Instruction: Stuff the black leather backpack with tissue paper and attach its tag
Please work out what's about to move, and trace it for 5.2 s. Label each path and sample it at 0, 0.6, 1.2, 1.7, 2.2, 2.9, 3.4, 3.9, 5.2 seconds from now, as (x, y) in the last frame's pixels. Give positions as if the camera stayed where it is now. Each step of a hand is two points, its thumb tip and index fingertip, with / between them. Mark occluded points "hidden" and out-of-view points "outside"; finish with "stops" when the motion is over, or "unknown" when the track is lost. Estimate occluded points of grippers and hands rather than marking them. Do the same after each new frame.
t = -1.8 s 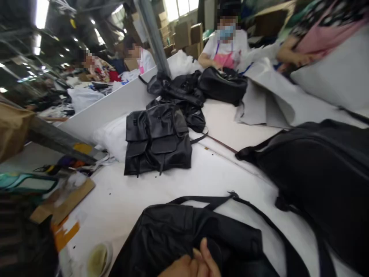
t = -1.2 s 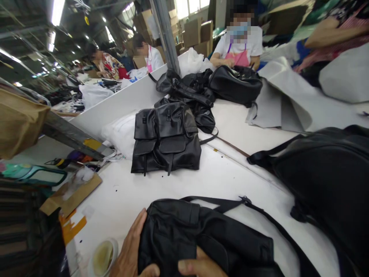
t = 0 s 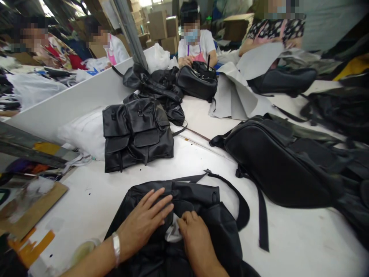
black leather backpack: (176, 235) (176, 238) (178, 238) (178, 232) (173, 232) (165, 252) outside (208, 271) outside
left hand: (159, 218)/(171, 207) (168, 223)/(171, 215) (162, 233)/(164, 237) (165, 230)/(177, 219) (156, 227)/(166, 207) (162, 256)/(166, 228) outside/(182, 264) (183, 262)/(187, 223) (162, 237)/(170, 235)
right hand: (185, 226)/(179, 226) (178, 211)/(177, 209) (170, 228)/(168, 223) (172, 228)/(166, 221) (158, 221)/(157, 210) (183, 236)/(184, 233) outside/(210, 267) outside/(178, 238) outside/(173, 261)

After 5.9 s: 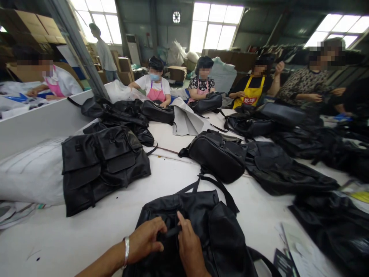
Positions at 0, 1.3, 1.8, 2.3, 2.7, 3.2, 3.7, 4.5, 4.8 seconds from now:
left hand: (159, 248)/(165, 236) (162, 240)/(162, 229) (164, 241)/(162, 231) (162, 242)/(166, 226) (159, 247)/(167, 229) (164, 240)/(167, 231) stops
right hand: (183, 231)/(179, 214) (181, 228)/(180, 211) (180, 230)/(180, 212) (176, 240)/(171, 217) (164, 245)/(164, 228) (178, 240)/(173, 232) (181, 236)/(176, 234) (178, 237)/(173, 234) (179, 237)/(174, 238)

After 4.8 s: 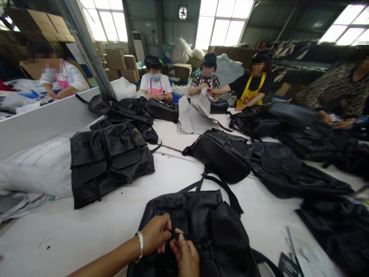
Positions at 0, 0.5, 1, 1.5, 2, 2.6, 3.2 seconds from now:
left hand: (168, 235)/(170, 229) (169, 235)/(170, 230) (168, 237)/(170, 233) (158, 230)/(173, 231) (161, 242)/(176, 233) (164, 232)/(177, 232) (168, 232)/(179, 232)
right hand: (182, 235)/(176, 235) (173, 243)/(168, 235) (168, 242)/(164, 235) (172, 235)/(172, 243) (176, 240)/(178, 243) (172, 241)/(172, 236) (166, 243)/(175, 230)

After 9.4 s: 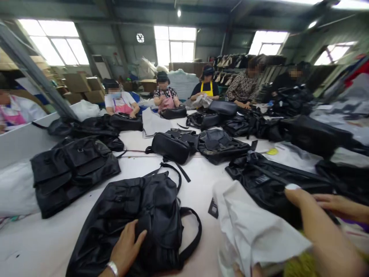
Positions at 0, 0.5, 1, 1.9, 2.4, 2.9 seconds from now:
black leather backpack: (133, 225) (132, 224) (134, 222) stops
large tissue paper sheet: hidden (164, 214) (166, 211) (176, 202) (166, 214) (155, 227)
left hand: (150, 234)/(145, 225) (128, 233)/(127, 224) unknown

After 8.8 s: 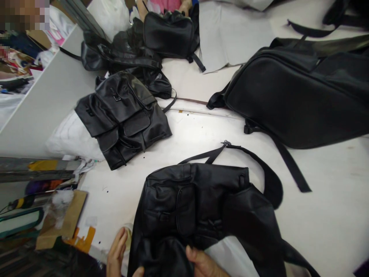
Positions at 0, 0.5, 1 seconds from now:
black leather backpack: (205, 227) (200, 224) (195, 230)
large tissue paper sheet: (229, 258) (223, 256) outside
right hand: (190, 246)/(171, 263) (182, 225)/(162, 245) (196, 263)/(182, 245)

